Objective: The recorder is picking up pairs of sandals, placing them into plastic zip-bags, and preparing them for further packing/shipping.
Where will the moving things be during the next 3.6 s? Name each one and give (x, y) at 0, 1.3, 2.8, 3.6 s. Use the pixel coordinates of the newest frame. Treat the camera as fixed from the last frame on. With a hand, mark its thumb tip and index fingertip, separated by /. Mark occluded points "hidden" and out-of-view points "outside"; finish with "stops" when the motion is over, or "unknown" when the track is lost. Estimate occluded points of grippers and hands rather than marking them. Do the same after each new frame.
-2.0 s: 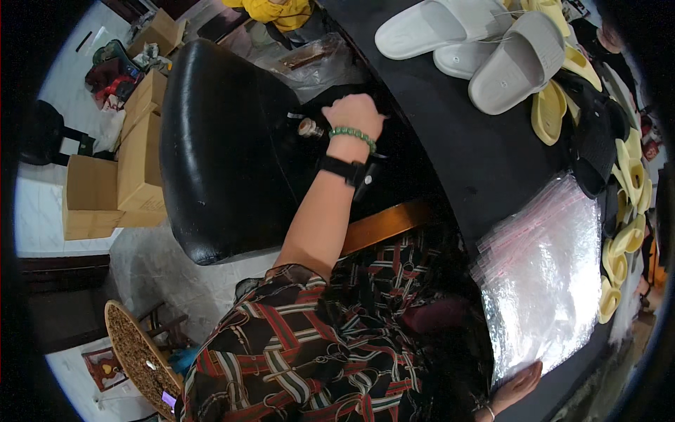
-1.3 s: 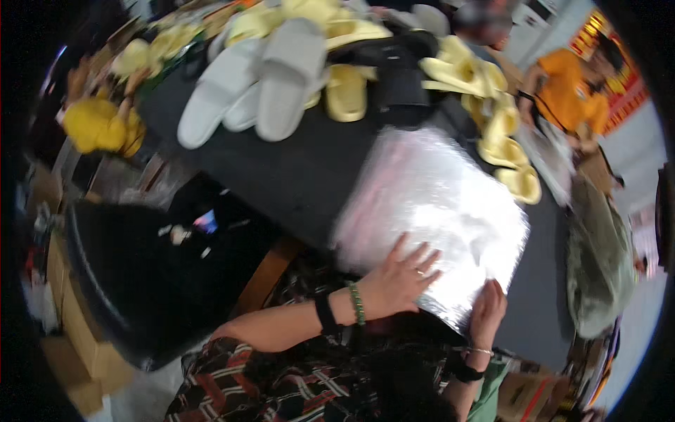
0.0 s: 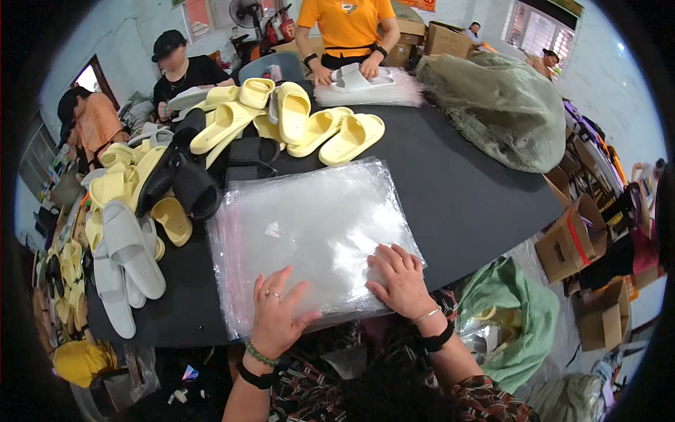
pair of yellow sandals: hidden (490, 322) (397, 134) (256, 285)
clear plastic zip bag: hidden (482, 341) (410, 136) (255, 292)
left hand: (321, 318)/(307, 285) (315, 291)/(313, 272) (339, 290)/(332, 271) (343, 304)/(335, 283)
right hand: (371, 284)/(374, 260) (454, 326)/(462, 319) (506, 154)/(482, 132) (303, 314)/(273, 332)

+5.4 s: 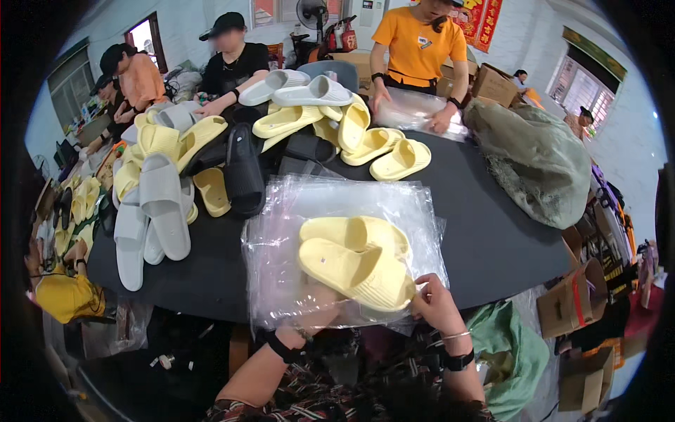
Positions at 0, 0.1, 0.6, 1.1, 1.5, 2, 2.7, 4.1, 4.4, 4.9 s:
pair of yellow sandals: (355, 261) (359, 257) (363, 262) (362, 257) (363, 248) (370, 248) (371, 244) (366, 249) stops
clear plastic zip bag: (343, 264) (343, 266) (349, 275) (346, 263) (343, 252) (346, 252) (345, 246) (344, 253) stops
left hand: (350, 302)/(350, 285) (352, 302)/(353, 282) (359, 302)/(354, 276) (357, 306)/(350, 278) (341, 306)/(334, 280) (251, 249)/(255, 250) (300, 254)/(289, 244) (282, 235)/(291, 239) (271, 252)/(289, 247) (318, 244)/(336, 231)
right hand: (415, 298)/(417, 286) (425, 288)/(429, 275) (426, 247)/(432, 240) (405, 214)/(404, 224) (412, 228)/(420, 227) (420, 226)/(425, 225) (426, 223)/(430, 215) (424, 228)/(430, 220) stops

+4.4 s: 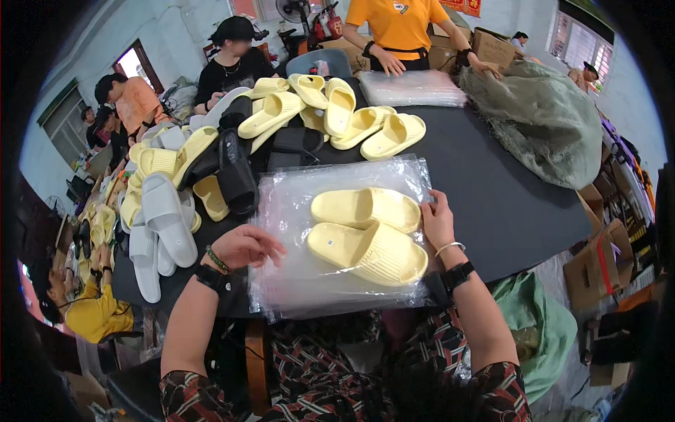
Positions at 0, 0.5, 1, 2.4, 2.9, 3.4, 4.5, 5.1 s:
pair of yellow sandals: (367, 234) (368, 237) (370, 235) (271, 240) (277, 190) (349, 241) (135, 211) (138, 217)
left hand: (264, 249)/(283, 242) (305, 236)/(326, 221) (353, 240)/(365, 214) (261, 239)/(260, 232) (267, 206)/(269, 186) (357, 237)/(343, 230) (141, 214)/(133, 218) (202, 228)/(186, 210)
right hand: (424, 204)/(430, 194) (422, 207)/(428, 197) (420, 208)/(426, 197) (395, 276)/(409, 227) (397, 274)/(415, 225) (401, 274)/(413, 226) unknown

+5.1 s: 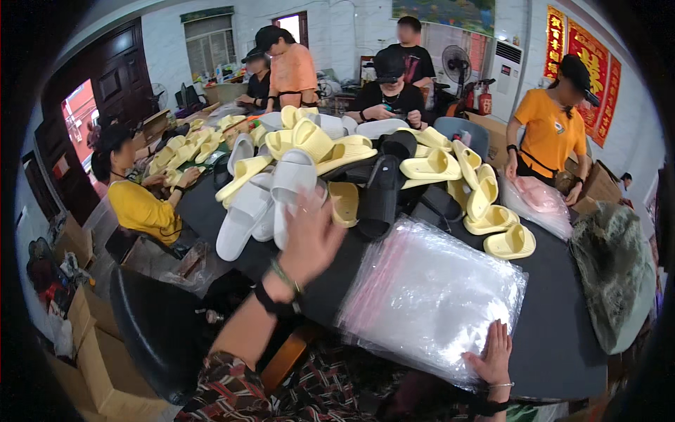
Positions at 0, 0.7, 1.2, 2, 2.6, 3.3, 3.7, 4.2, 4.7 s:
pair of light gray sandals: hidden hidden hidden hidden outside outside outside (529, 346) (432, 307)
clear plastic zip bag: hidden hidden hidden hidden outside outside outside (516, 340) (427, 307)
left hand: (337, 227)/(331, 203) (429, 343)/(432, 317) (432, 343)/(438, 314) (416, 348)/(423, 322) (409, 343)/(420, 318) (412, 344)/(423, 321) (415, 349)/(424, 323) (418, 349)/(423, 328) (344, 292)/(344, 276)
right hand: (463, 357)/(497, 324) (473, 353)/(499, 322) (451, 366)/(479, 335) outside outside outside outside (591, 335)/(597, 332) (495, 298)/(509, 289)

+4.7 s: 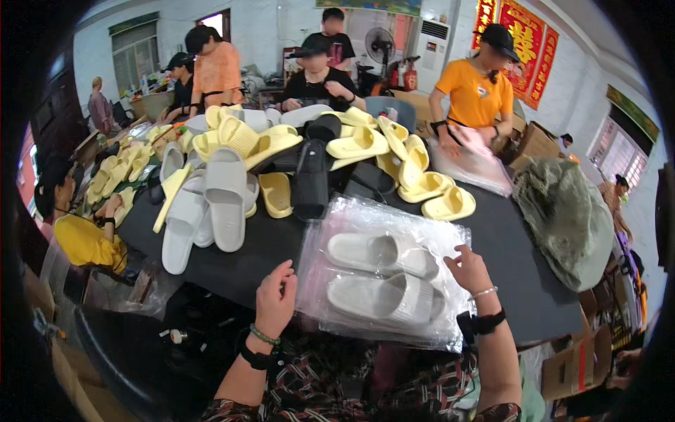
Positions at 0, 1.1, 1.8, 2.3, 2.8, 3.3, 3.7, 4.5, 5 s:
pair of light gray sandals: (384, 279) (378, 272) (380, 270) (395, 270) (417, 274) (404, 274) (410, 273) (410, 276) (374, 269)
clear plastic zip bag: (380, 280) (380, 275) (384, 274) (388, 276) (394, 276) (388, 274) (384, 274) (393, 268) (384, 274)
left hand: (294, 279)/(290, 264) (314, 277)/(297, 248) (297, 238)/(294, 230) (320, 279)/(307, 243) (354, 284)/(341, 246) (331, 263)/(333, 257) (357, 282)/(381, 258) (415, 281)/(411, 269) (375, 271)/(364, 258)
right hand: (445, 258)/(457, 248) (456, 226)/(450, 237) (458, 235)/(463, 236) (452, 308)/(457, 286) (471, 315)/(476, 298) (460, 282)/(460, 253) (464, 289)/(463, 253) (467, 292)/(464, 258) (462, 284)/(468, 249)

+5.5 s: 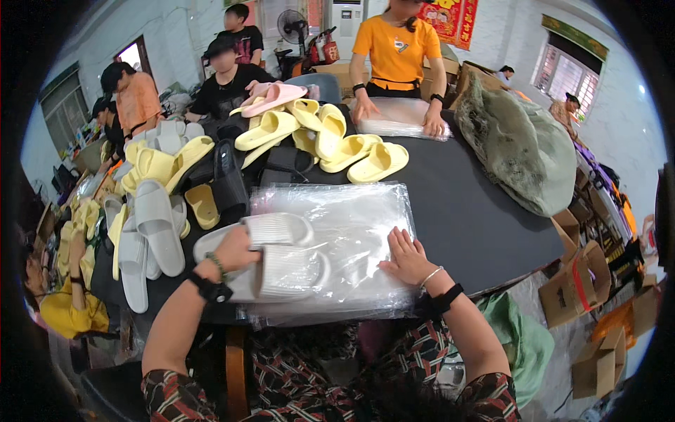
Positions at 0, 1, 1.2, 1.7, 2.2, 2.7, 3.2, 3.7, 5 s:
pair of light gray sandals: (266, 256) (371, 238) (339, 236) (279, 251) (268, 280) (109, 191) (123, 227) (110, 239) hidden
left hand: (262, 252)/(268, 236) (375, 235)/(364, 226) (342, 233)/(330, 223) (282, 244)/(276, 230) (277, 272)/(272, 270) (110, 189)/(104, 196) (127, 210)/(117, 218) (283, 270)/(271, 245) (346, 303)/(340, 276)
right hand: (381, 264)/(394, 234) (378, 297)/(395, 266) (378, 297)/(394, 264) (383, 295)/(397, 261) (394, 291)/(401, 261) stops

